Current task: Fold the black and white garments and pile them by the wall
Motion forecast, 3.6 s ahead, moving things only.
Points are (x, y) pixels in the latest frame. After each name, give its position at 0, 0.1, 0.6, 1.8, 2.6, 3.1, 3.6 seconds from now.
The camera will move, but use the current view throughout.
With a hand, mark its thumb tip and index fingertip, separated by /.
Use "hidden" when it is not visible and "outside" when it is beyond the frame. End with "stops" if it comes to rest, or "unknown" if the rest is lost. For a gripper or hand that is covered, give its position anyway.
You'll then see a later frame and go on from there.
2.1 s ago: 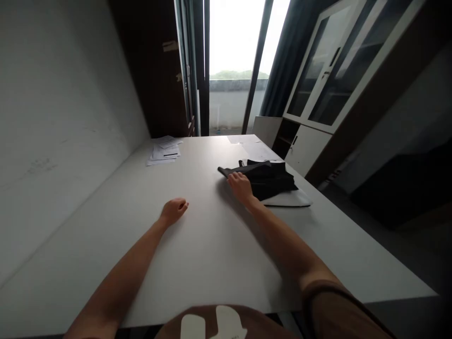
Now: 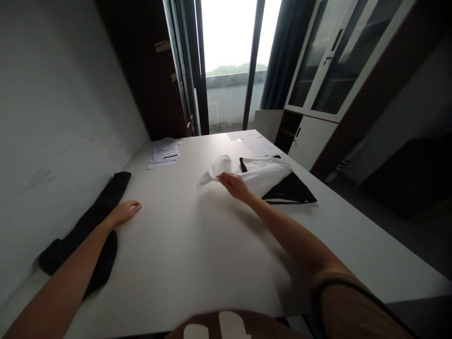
large white garment: (254, 177) (210, 197) (195, 218) (119, 235) (108, 236) stops
black printed shirt with yellow patch: (288, 189) (288, 189) (288, 189) (282, 180) (277, 179) (266, 185) (238, 202)
left hand: (140, 207)/(139, 208) (155, 197)/(156, 195) (218, 208)/(221, 203) (130, 209)/(127, 207) (142, 229)/(143, 234) (180, 218)/(182, 219) (205, 203)/(206, 190)
right hand: (223, 179)/(221, 180) (208, 212)/(204, 213) (203, 241)/(202, 243) (260, 175)/(261, 177) (273, 177)/(271, 175) unknown

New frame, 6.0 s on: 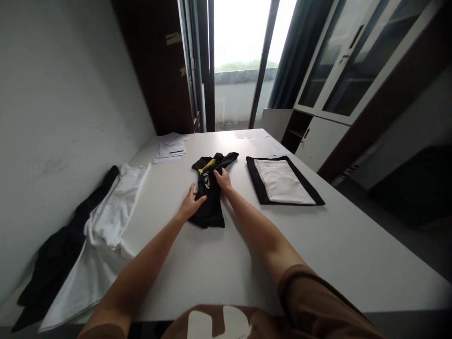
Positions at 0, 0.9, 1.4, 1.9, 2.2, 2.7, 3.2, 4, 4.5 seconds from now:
black printed shirt with yellow patch: (210, 188) (199, 216) (204, 214) (146, 208) (142, 206) stops
small white garment: (281, 182) (281, 182) (281, 182) (282, 180) (282, 179) (264, 174) (202, 190) (217, 199) (204, 202)
right hand: (215, 170)/(218, 169) (216, 177)/(218, 173) (238, 176)/(235, 176) (264, 180)/(270, 178) (273, 174)/(272, 175) (239, 174)/(239, 179) (226, 166)/(226, 172) (235, 178)/(233, 176) (213, 198)/(212, 199)

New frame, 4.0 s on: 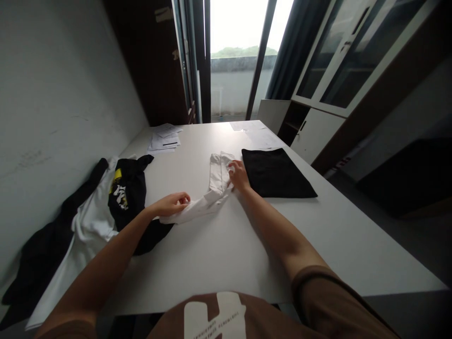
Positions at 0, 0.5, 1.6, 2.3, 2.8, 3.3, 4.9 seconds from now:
small white garment: (210, 193) (198, 196) (195, 191) (196, 191) (192, 188) (192, 199) (155, 165)
left hand: (188, 207)/(189, 205) (174, 194)/(171, 198) (156, 181)/(156, 182) (171, 192)/(171, 187) (149, 183)/(147, 182) (184, 194)/(187, 187) (160, 187)/(156, 192)
right hand: (231, 172)/(228, 169) (207, 192)/(207, 192) (215, 179)/(216, 180) (210, 181)/(213, 185) (215, 185)/(215, 179) (194, 204)/(195, 200) unknown

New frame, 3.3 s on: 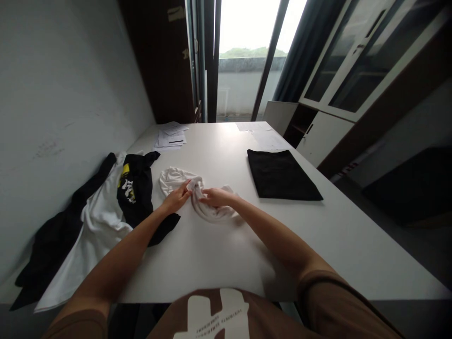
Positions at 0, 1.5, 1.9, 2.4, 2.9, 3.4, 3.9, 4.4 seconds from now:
small white garment: (198, 195) (166, 160) stops
wide plain black garment: (282, 175) hidden (179, 202) (179, 206) (170, 210) (137, 210) (125, 195) (121, 205)
left hand: (190, 191)/(192, 184) (167, 182)/(163, 187) (179, 178)/(181, 177) (219, 190)/(217, 181) (184, 180)/(188, 174) (140, 183)/(142, 178) (141, 169)/(135, 165) (160, 171)/(157, 163)

